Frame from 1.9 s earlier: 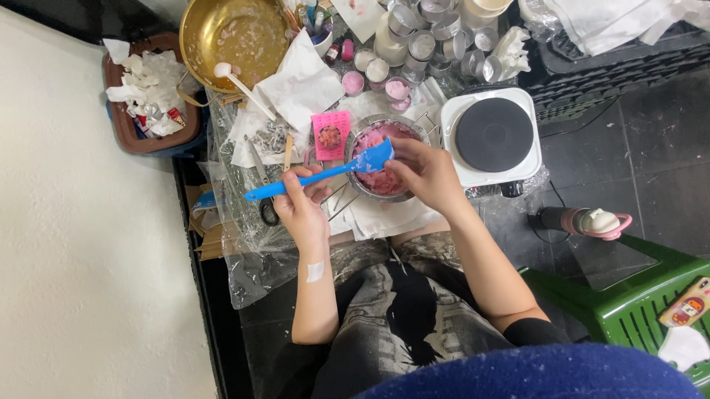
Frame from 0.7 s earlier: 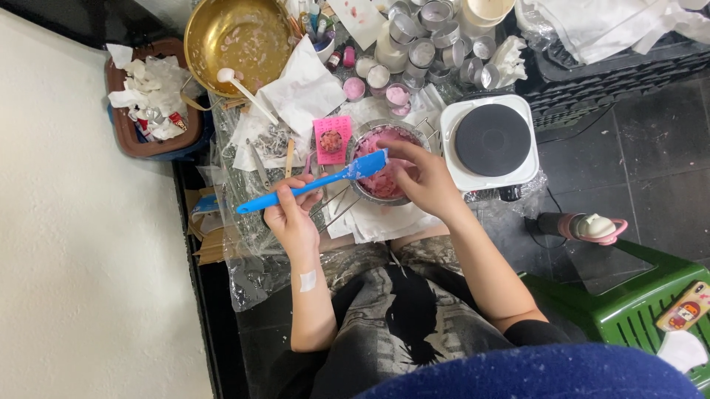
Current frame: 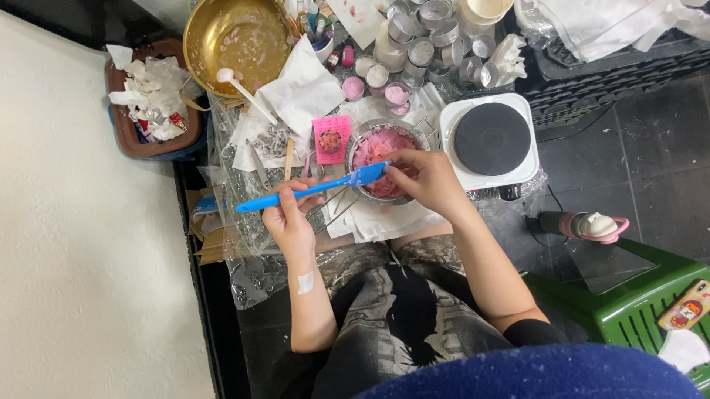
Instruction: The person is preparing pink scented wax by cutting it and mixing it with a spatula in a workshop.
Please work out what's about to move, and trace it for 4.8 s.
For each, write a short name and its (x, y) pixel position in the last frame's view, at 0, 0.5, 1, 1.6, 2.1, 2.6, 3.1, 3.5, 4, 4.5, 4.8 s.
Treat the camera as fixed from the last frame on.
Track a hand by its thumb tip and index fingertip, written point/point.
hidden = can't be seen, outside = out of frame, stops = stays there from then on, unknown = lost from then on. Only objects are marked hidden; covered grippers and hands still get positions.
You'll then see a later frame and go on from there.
blue silicone spatula: (315, 190) (313, 188) (311, 192) (295, 191) (263, 196) (262, 191) (278, 179) (278, 173) stops
left hand: (283, 187)/(301, 187) (282, 185)/(301, 185) (282, 187)/(300, 186) (258, 192)/(279, 191) (228, 204)/(249, 199) (258, 203)/(259, 199) (296, 193)/(299, 180) (282, 201)/(290, 176) (354, 215)/(341, 193) (355, 213)/(343, 201) (352, 215)/(340, 203)
right hand: (389, 170)/(386, 162) (390, 169)/(384, 160) (389, 174)/(384, 165) (394, 168)/(389, 154) (392, 165)/(395, 159) (399, 162)/(390, 153) (393, 170)/(395, 161) (409, 160)/(407, 150) (419, 162)/(419, 155) (393, 172)/(391, 161) (406, 165)/(400, 149)

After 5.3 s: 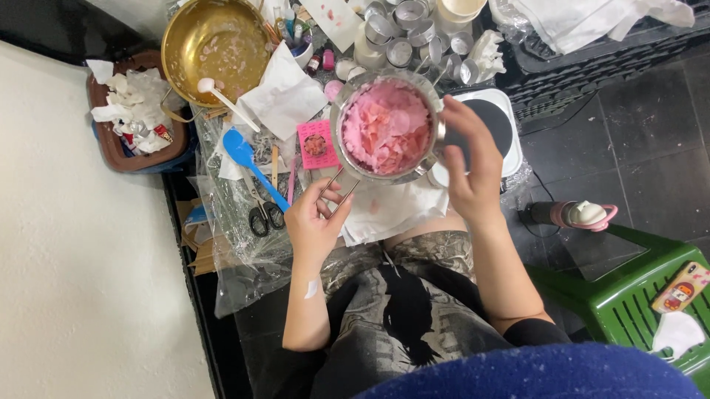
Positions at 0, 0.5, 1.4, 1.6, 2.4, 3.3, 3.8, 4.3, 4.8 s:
blue silicone spatula: (261, 177) (261, 177) (261, 177) (261, 177) (261, 177) (272, 190) (272, 193) (355, 158) (463, 160)
steel melting pot of pink wax: (387, 126) (361, 138) (460, 122) (482, 125) (486, 137) (494, 145) stops
left hand: (350, 198)/(335, 183) (334, 212)/(318, 198) (402, 182)/(391, 163) (422, 181)/(412, 161) (415, 163)/(416, 128) (284, 188)/(265, 184) (280, 195)/(257, 193) (359, 180)/(341, 159) (451, 179)/(436, 158)
right hand: (441, 146)/(442, 120) (462, 132)/(402, 110) (521, 180)/(533, 172) (502, 197)/(532, 189) (515, 191)/(533, 181) (519, 151)/(521, 141) (511, 142)/(510, 128) (470, 163)/(480, 142) (493, 159)/(508, 134)

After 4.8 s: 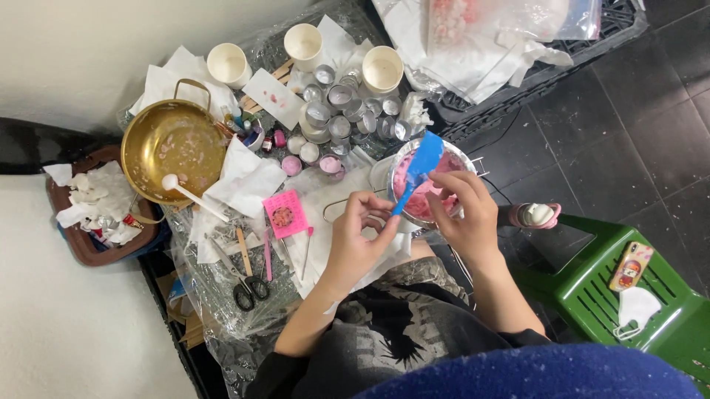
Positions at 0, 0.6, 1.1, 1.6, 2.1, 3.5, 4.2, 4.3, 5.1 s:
blue silicone spatula: (399, 206) (415, 203) (400, 206) (399, 211) (405, 212) (389, 211) (385, 208) (385, 207) (370, 205)
left hand: (397, 219)/(379, 203) (407, 219)/(408, 210) (399, 215)/(397, 204) (396, 220)/(393, 210) (404, 221)/(403, 209) (384, 222)/(384, 208) (377, 222)/(376, 212) (376, 223)/(375, 213) (367, 223)/(373, 207)
right hand: (428, 194)/(434, 173) (440, 197)/(433, 186) (437, 186)/(437, 179) (436, 187)/(428, 176) (436, 185)/(432, 174) (439, 176)/(435, 172) stops

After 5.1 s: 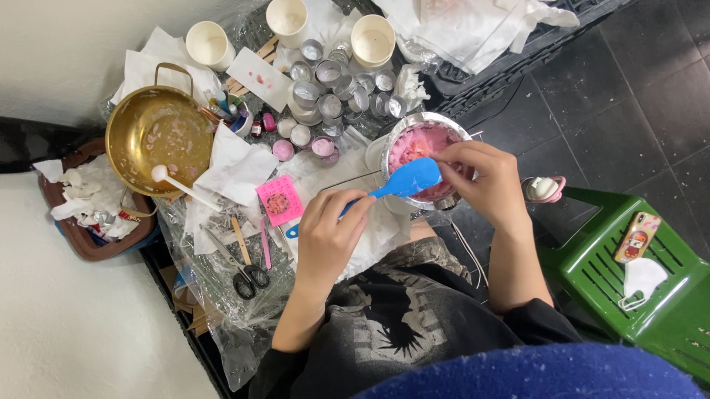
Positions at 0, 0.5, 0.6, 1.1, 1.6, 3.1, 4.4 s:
left hand: (363, 215)/(369, 198) (359, 210)/(364, 192) (359, 210)/(364, 194) (362, 210)/(366, 191) (362, 210)/(365, 190) (356, 211)/(360, 193) (352, 207)/(356, 191)
right hand: (441, 165)/(437, 152) (440, 179)/(440, 163) (440, 175)/(439, 164) (437, 176)/(439, 173) (434, 177)/(436, 170) (436, 176)/(436, 164) (438, 175)/(439, 163)

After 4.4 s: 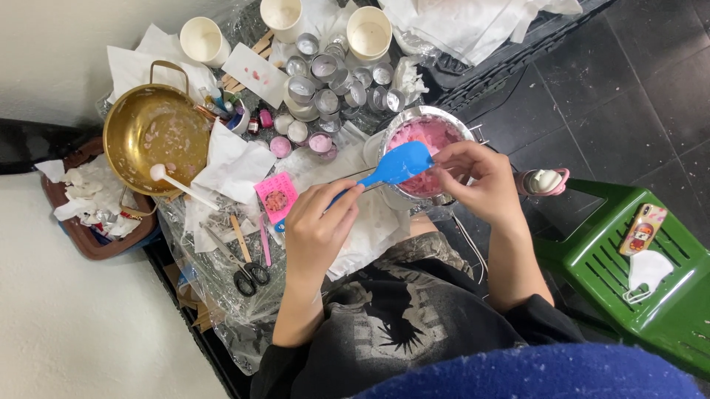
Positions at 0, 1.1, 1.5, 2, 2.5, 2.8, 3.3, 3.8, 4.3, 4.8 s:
blue silicone spatula: (356, 187) (344, 184) (343, 182) (346, 181) (356, 184) (364, 185) (375, 183) (383, 177) (376, 168) (370, 170)
left hand: (353, 203)/(356, 187) (344, 203)/(347, 186) (344, 200)/(347, 184) (346, 196)/(351, 182) (374, 196)/(380, 185) (386, 196)/(390, 187) (387, 195)/(390, 195) (396, 191)/(399, 191) (389, 181)/(394, 177) (381, 180)/(387, 180)
right hand: (440, 171)/(441, 159) (441, 163)/(436, 154) (438, 166)/(435, 157) (438, 160)/(435, 150) (408, 184)/(403, 161) (407, 185)/(412, 173) (439, 163)/(432, 151) (415, 187)/(415, 168) (429, 179)/(430, 168) (441, 159)/(441, 152)

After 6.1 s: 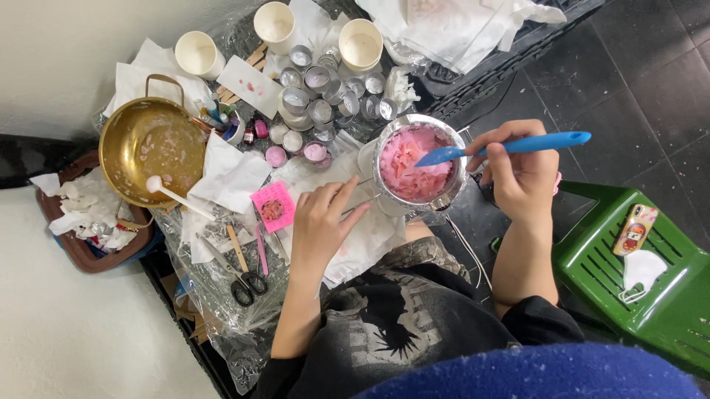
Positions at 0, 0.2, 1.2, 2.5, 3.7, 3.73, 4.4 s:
blue silicone spatula: (503, 147) (478, 144) (449, 146) (457, 144) (459, 161) (461, 160) (459, 178)
left hand: (368, 206)/(353, 176) (372, 210)/(363, 183) (376, 213)/(369, 185) (379, 215)/(371, 187) (379, 214)/(372, 185) (379, 214)/(372, 186) (378, 220)/(371, 188)
right hand: (491, 143)/(497, 135) (470, 138)/(471, 138) (445, 136)/(447, 127) (454, 136)/(451, 135) (444, 177)/(451, 166) (451, 175)/(454, 165) (448, 196)/(453, 176)

